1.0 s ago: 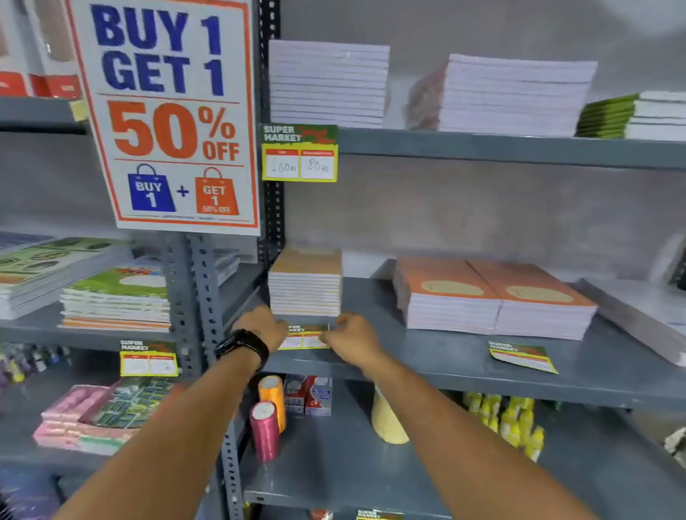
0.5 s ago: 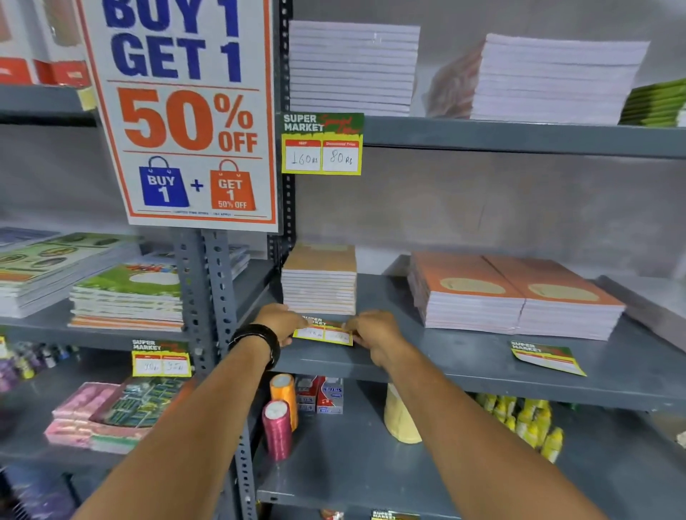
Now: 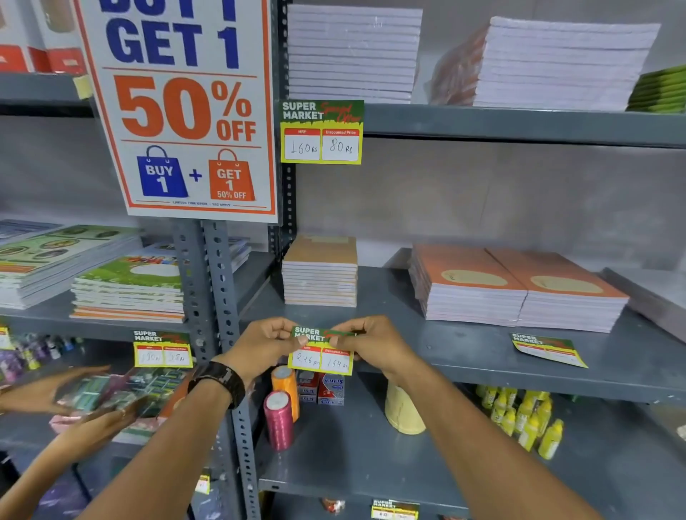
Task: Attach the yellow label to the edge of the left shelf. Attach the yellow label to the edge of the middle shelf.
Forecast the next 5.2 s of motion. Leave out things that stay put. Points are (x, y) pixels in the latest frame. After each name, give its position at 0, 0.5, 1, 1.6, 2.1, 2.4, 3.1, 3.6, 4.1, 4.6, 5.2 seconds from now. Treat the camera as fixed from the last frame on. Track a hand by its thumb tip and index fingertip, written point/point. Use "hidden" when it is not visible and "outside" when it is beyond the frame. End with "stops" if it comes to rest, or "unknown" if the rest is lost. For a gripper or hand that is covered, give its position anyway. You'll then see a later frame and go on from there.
yellow supermarket price label: (322, 352) (313, 372) (311, 367) (315, 366) (310, 366) (323, 369) stops
yellow supermarket price label: (549, 348) (549, 348) (549, 348) (549, 348) (549, 348) (544, 349) (567, 364) (554, 400) (548, 392) (559, 393) (551, 395)
left hand: (305, 342)/(303, 338) (303, 362)/(293, 367) (302, 356)/(290, 361) (350, 410)/(325, 361) (372, 403)/(349, 356) (491, 356)/(477, 337) (556, 354)/(544, 349) (551, 395)/(543, 388) (545, 383)/(534, 377) (580, 394)/(536, 368) (544, 393)/(533, 359)
right hand: (332, 342)/(331, 334) (325, 362)/(323, 361) (325, 356)/(337, 355) (359, 359)/(364, 349) (422, 354)/(421, 351) (558, 336)/(564, 328) (578, 362)/(579, 359) (577, 398)/(579, 398) (570, 393)/(590, 392) (581, 395)/(594, 384) (624, 401)/(622, 390)

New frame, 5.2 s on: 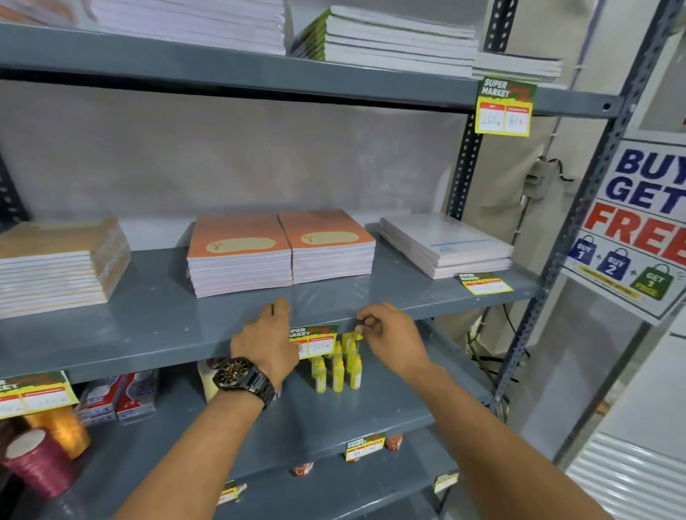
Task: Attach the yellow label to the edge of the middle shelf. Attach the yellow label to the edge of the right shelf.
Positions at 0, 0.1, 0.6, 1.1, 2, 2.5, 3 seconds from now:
yellow supermarket price label: (486, 283) (486, 283) (471, 286) (477, 284) (483, 311) stops
left hand: (297, 343)/(286, 314) (322, 341)/(298, 298) (466, 287)/(453, 280) (476, 274)/(473, 264) (485, 302)/(486, 303) (489, 295)/(484, 298) (486, 325)/(496, 309)
right hand: (361, 330)/(359, 322) (392, 317)/(390, 315) (488, 279)/(497, 277) (490, 279)/(493, 264) (501, 303)/(506, 297) (502, 301)/(512, 295) (511, 313)/(507, 297)

